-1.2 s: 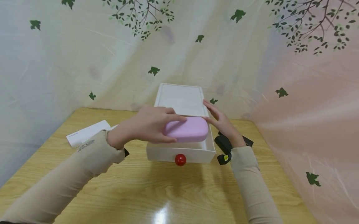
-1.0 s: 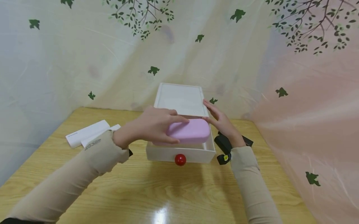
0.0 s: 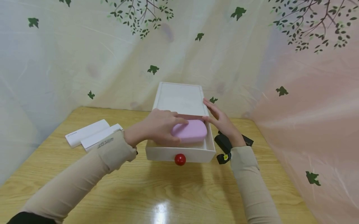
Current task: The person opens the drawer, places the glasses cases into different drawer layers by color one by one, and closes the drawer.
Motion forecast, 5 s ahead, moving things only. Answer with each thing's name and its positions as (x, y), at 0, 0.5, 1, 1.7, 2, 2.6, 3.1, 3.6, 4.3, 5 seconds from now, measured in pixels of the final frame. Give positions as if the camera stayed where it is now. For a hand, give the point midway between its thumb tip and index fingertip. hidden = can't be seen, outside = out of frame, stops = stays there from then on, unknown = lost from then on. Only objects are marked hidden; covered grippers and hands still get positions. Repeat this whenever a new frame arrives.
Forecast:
left hand: (185, 133) (184, 134) (183, 137) (182, 133) (181, 132) (182, 144) (182, 158) (182, 168) (182, 169) (184, 164)

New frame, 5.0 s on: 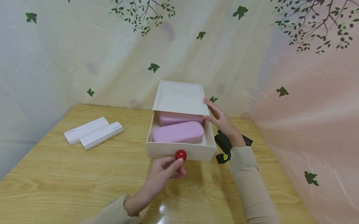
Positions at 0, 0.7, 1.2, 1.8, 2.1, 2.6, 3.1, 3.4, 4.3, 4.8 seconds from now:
pink glasses case: (178, 133) (178, 132) (178, 129) (178, 123) (178, 122) (178, 118) (178, 115) hidden hidden hidden
white drawer with red knob: (181, 149) (181, 148) (181, 144) (181, 135) (181, 133) (181, 129) (180, 125) (181, 122) (180, 119) (180, 119)
left hand: (184, 163) (184, 160) (185, 155) (184, 146) (184, 143) (184, 139) (184, 133) (184, 129) (184, 126) (183, 126)

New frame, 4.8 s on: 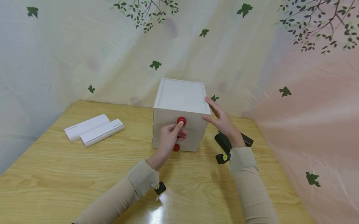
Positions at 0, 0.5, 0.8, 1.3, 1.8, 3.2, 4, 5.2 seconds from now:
white drawer with red knob: (188, 134) (188, 134) (188, 134) (188, 134) (179, 133) (179, 139) (178, 145) (178, 156)
left hand: (185, 125) (182, 128) (177, 131) (176, 136) (181, 137) (180, 144) (181, 154) (181, 168)

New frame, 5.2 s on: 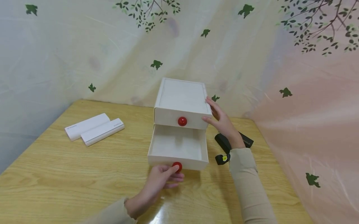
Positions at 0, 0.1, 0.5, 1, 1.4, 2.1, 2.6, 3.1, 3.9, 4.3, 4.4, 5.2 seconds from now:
left hand: (181, 168) (181, 169) (180, 170) (181, 174) (180, 173) (149, 167) (135, 156) (122, 137) (114, 130) (112, 130) (111, 130) (111, 133)

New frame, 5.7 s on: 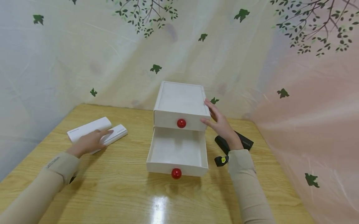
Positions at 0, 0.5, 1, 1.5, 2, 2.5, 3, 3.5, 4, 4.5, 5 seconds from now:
white glasses case: (108, 138) (107, 139) (113, 139) (124, 139) (126, 138) (126, 138) (140, 141) (161, 142) (177, 143) (180, 149) (178, 145)
left hand: (111, 139) (110, 140) (115, 141) (126, 141) (128, 140) (127, 141) (141, 144) (160, 145) (175, 146) (180, 152) (178, 147)

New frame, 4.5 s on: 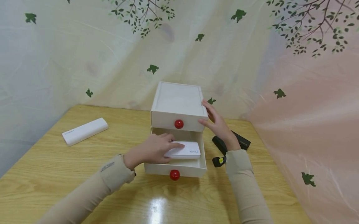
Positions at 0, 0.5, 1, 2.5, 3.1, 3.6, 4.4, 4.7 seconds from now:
white glasses case: (178, 150) (176, 146) (176, 140) stops
left hand: (178, 153) (176, 148) (177, 142) (174, 145) (167, 144) (150, 141) (123, 138) (116, 136)

